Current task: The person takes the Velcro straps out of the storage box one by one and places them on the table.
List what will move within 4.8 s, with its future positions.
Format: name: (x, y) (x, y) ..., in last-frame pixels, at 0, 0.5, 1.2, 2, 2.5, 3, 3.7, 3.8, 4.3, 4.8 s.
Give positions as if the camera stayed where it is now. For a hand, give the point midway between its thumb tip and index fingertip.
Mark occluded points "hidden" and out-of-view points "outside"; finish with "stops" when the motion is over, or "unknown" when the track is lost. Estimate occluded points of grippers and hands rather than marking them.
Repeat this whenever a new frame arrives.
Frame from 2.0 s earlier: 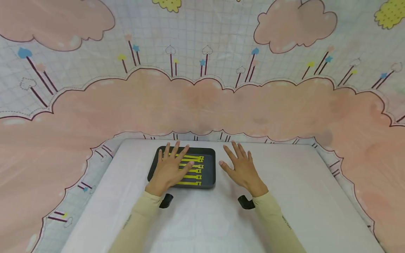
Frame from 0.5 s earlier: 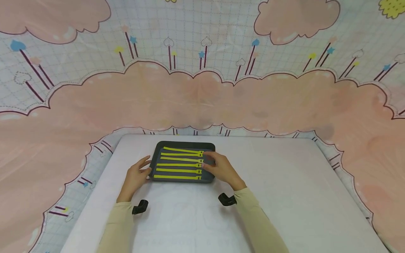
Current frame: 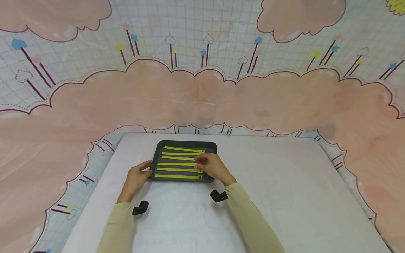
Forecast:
yellow Velcro strap: (180, 169) (180, 169) (180, 169) (180, 165) (176, 169) (177, 163) (187, 152) (189, 149) (204, 141) (217, 142)
right hand: (190, 164) (190, 166) (191, 168) (193, 170) (190, 169) (190, 167) (200, 160) (201, 158) (213, 153) (222, 153)

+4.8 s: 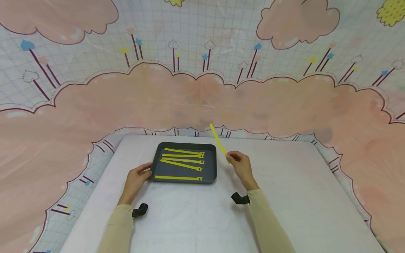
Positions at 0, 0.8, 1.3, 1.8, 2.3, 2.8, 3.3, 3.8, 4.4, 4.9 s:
yellow Velcro strap: (219, 142) (228, 159) (226, 159) stops
right hand: (222, 155) (227, 162) (227, 164) (225, 168) (224, 170) (223, 164) (213, 159) (204, 158) (191, 165) (187, 170)

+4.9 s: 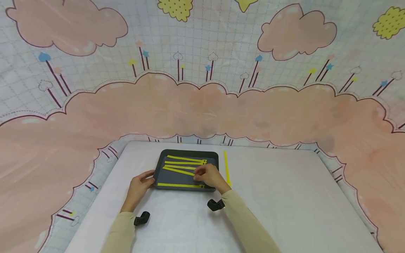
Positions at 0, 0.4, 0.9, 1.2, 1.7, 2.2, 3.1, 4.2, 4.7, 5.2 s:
yellow Velcro strap: (181, 186) (181, 186) (180, 186) (180, 188) (180, 188) (179, 186) (191, 177) (214, 160) (232, 158) (244, 156)
right hand: (189, 176) (190, 179) (190, 183) (188, 184) (187, 186) (185, 189) (188, 178) (216, 163) (232, 162) (243, 161)

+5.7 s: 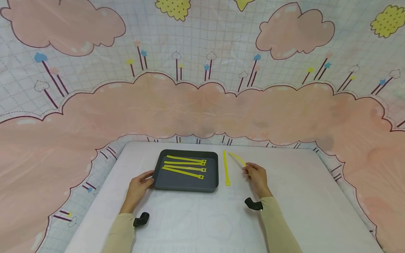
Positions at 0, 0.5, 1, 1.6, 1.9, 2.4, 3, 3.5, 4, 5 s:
right hand: (242, 164) (239, 168) (237, 169) (234, 174) (235, 174) (235, 170) (228, 162) (213, 165) (198, 168) (189, 171)

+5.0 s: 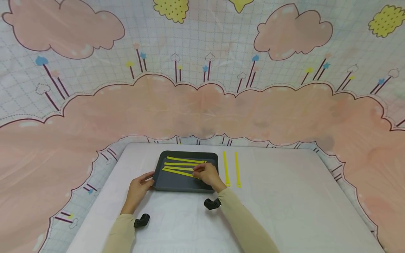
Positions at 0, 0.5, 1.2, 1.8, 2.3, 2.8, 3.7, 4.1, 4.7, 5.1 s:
yellow Velcro strap: (182, 173) (182, 173) (182, 173) (179, 177) (179, 178) (179, 171) (192, 157) (204, 153) (225, 152) (235, 153)
right hand: (189, 172) (188, 174) (187, 176) (186, 178) (184, 179) (185, 176) (193, 166) (204, 162) (224, 162) (233, 164)

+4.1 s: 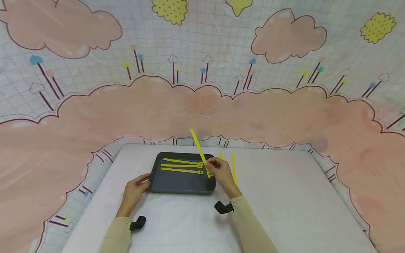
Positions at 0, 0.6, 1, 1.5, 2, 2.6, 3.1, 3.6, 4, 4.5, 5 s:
yellow Velcro strap: (201, 154) (222, 153) (232, 155) (241, 161) (244, 166) (242, 171) stops
right hand: (202, 163) (221, 163) (230, 165) (238, 170) (242, 173) (242, 176) (245, 175) (239, 165) (229, 161) (217, 160) (202, 161)

